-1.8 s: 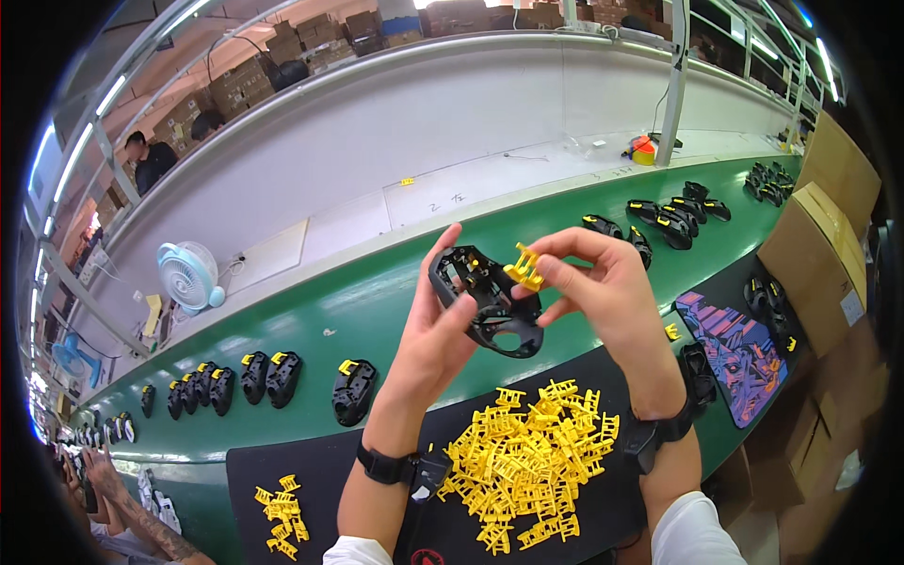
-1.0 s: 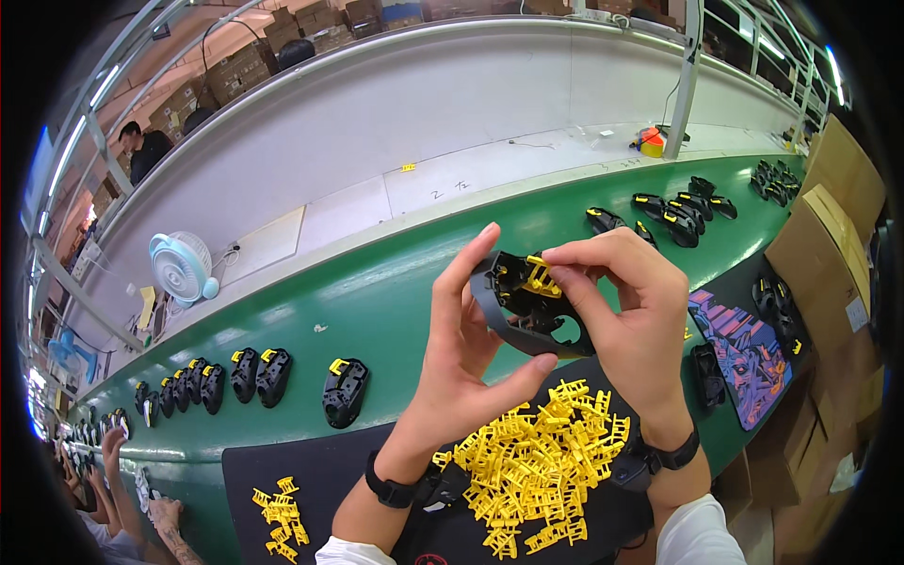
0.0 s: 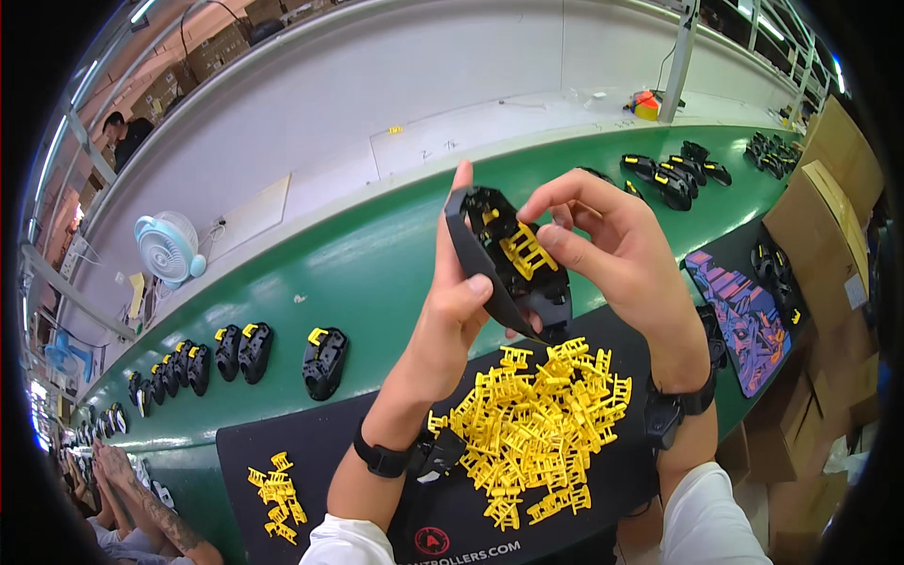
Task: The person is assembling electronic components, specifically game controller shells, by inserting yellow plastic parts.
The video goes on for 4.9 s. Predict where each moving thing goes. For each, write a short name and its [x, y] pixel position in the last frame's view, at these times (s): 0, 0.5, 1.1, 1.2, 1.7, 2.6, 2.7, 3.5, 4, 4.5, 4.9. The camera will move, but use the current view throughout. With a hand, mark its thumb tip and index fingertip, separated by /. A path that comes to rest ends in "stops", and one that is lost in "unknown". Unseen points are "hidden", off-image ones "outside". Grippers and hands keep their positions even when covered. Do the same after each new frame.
black plastic shell: [508, 263] [468, 273] [435, 286] [440, 288] [414, 288] [421, 270] [433, 266] [487, 294] [417, 267] [346, 315] [346, 315]
black plastic shell: [633, 191] [633, 191] [633, 191] [633, 191] [633, 191] [633, 191] [633, 191] [612, 209] [599, 221] [553, 202] [441, 260]
yellow plastic insert: [527, 250] [499, 262] [467, 293] [469, 293] [450, 293] hidden hidden hidden hidden hidden hidden
left hand: [480, 277]/[454, 173] [424, 250]/[469, 184] [422, 229]/[471, 262] [423, 233]/[471, 264] [394, 214]/[471, 215] [445, 278]/[430, 215] [462, 288]/[448, 197] [488, 312]/[529, 210] [419, 295]/[407, 239] [454, 258]/[428, 235] [411, 221]/[436, 221]
right hand: [535, 233]/[526, 214] [505, 247]/[500, 234] [472, 316]/[473, 287] [469, 318]/[470, 291] [470, 326]/[464, 292] [512, 341]/[509, 322] [515, 289]/[516, 279] [538, 223]/[522, 209] [594, 208]/[614, 177] [579, 205]/[570, 192] [514, 342]/[514, 325]

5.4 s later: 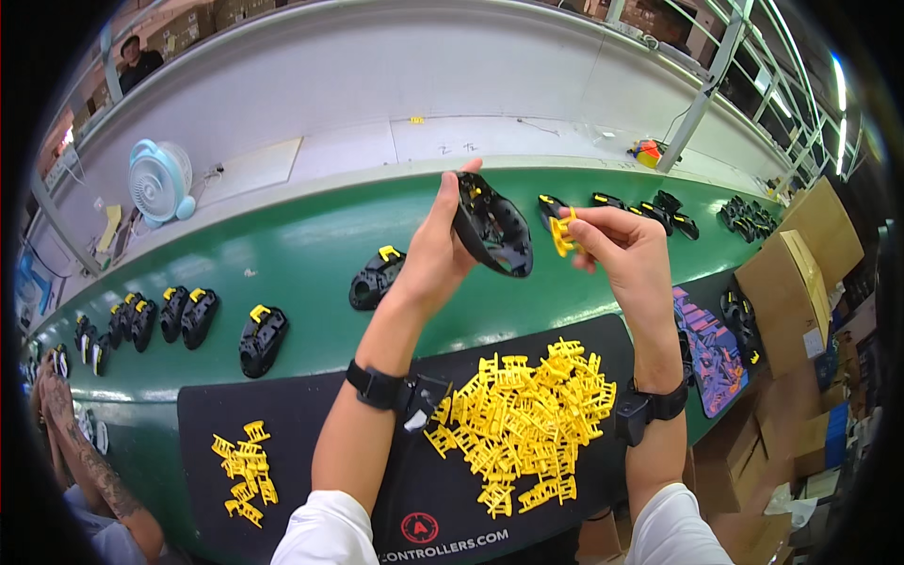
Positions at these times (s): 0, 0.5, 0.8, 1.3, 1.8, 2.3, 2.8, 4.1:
black plastic shell: [492, 226] [547, 211] [546, 216] [559, 227] [491, 239] [459, 255] [395, 293] [395, 293]
yellow plastic insert: [564, 233] [530, 214] [527, 217] [530, 233] [495, 258] [460, 261] hidden hidden
left hand: [445, 174]/[479, 164] [548, 239]/[502, 154] [512, 204]/[490, 152] [475, 177]/[511, 153] [439, 184]/[493, 218] [453, 228]/[452, 237] [497, 255]/[476, 212] [564, 276]/[503, 140]
right hand: [568, 230]/[561, 223] [544, 210]/[550, 202] [545, 219]/[551, 207] [526, 245]/[540, 224] [490, 290]/[500, 255] [491, 320]/[501, 289] [490, 376]/[493, 367] [598, 211]/[596, 186]

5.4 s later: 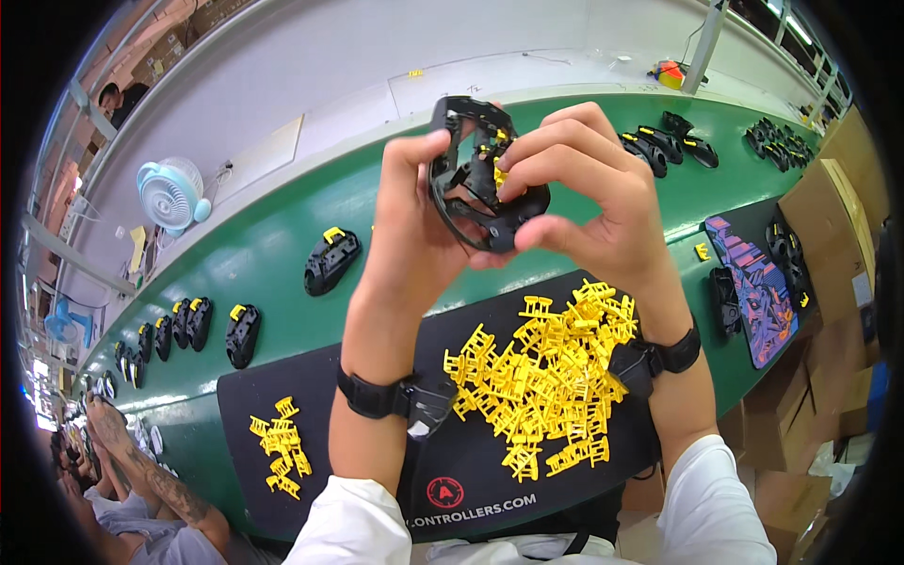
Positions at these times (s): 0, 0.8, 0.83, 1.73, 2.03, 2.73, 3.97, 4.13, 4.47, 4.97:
black plastic shell: [484, 174] [453, 217] [456, 224] [405, 244] stops
black plastic shell: [650, 169] [650, 169] [650, 169] [594, 112] [526, 160] [544, 158] [506, 172] [505, 175] [496, 174] [489, 197]
yellow plastic insert: hidden [534, 300] [537, 302] [701, 169] [591, 173] [549, 147] [520, 165] [517, 172] [512, 174] [503, 213]
left hand: [419, 124]/[500, 112] [461, 221]/[428, 200] [464, 225]/[430, 202] [568, 100]/[596, 106] [419, 99]/[514, 103] [470, 145]/[544, 135] [451, 114]/[488, 83] [454, 107]/[502, 87] [434, 118]/[507, 111] [458, 153]/[508, 183]
right hand: [510, 206]/[524, 172] [532, 311]/[531, 286] [533, 307]/[532, 287] [703, 182]/[696, 149] [616, 167]/[606, 126] [565, 142]/[565, 123] [533, 167]/[537, 147] [526, 175]/[538, 162] [515, 185]/[529, 155] [504, 250]/[509, 212]

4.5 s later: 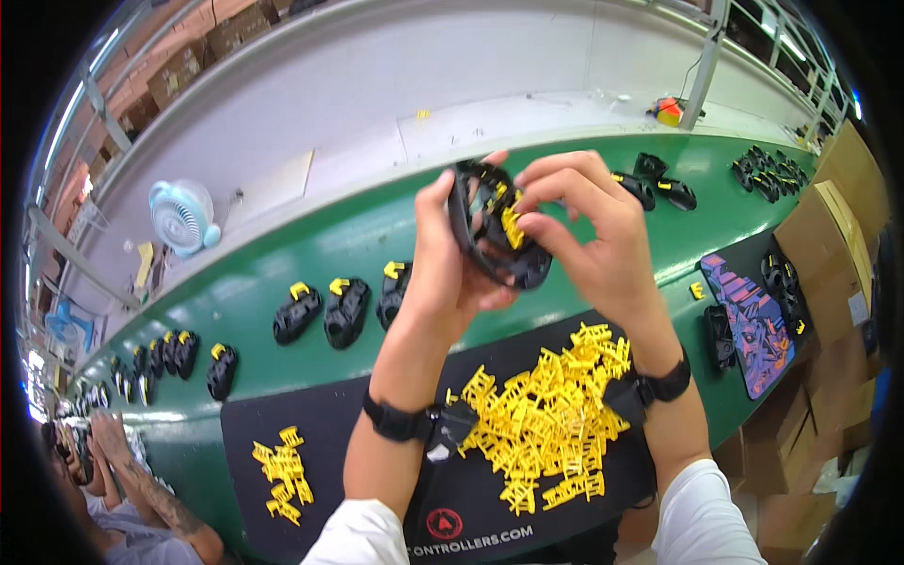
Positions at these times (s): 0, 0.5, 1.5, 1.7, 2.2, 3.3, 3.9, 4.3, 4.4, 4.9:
black plastic shell: [497, 226] [490, 244] [441, 295] [431, 306] stops
black plastic shell: [579, 182] [579, 182] [535, 175] [544, 201] [525, 224] [514, 243] [452, 259] [462, 300] [467, 337] [510, 502]
yellow plastic insert: [513, 226] [503, 261] hidden hidden hidden hidden hidden hidden hidden hidden
yellow plastic insert: hidden hidden [639, 306] [652, 278] [571, 202] [559, 253] [557, 367] [553, 411] [566, 425] [573, 496]
left hand: [439, 169]/[509, 161] [460, 200]/[508, 229] [530, 183]/[527, 165] [522, 179]/[529, 172] [519, 263]/[504, 184] [545, 211]/[533, 205] [455, 190]/[465, 190] [489, 246]/[502, 236] [519, 325]/[526, 298] [557, 519]/[559, 468]
right hand: [515, 236]/[529, 207] [504, 296]/[509, 260] [645, 294]/[631, 294] [658, 269]/[644, 257] [581, 205]/[572, 176] [574, 207]/[559, 190] [595, 305]/[592, 264] [569, 425]/[569, 401] [586, 432]/[579, 409] [580, 519]/[590, 473]

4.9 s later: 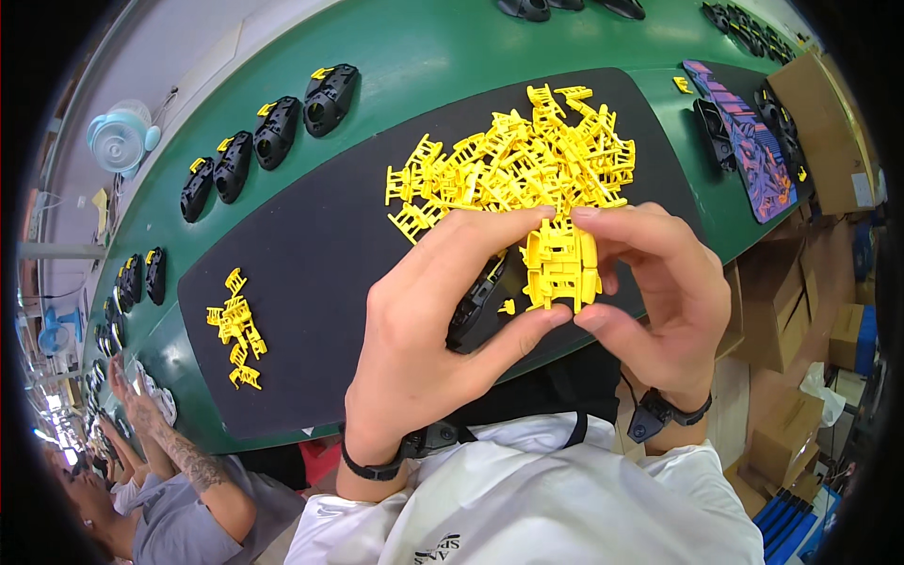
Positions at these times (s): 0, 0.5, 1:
black plastic shell: [477, 299] [468, 321] [469, 310]
left hand: [544, 313]/[531, 215] [540, 331]/[528, 235] [518, 296]/[526, 210]
right hand: [577, 306]/[580, 214] [591, 342]/[592, 226] [580, 289]/[576, 211]

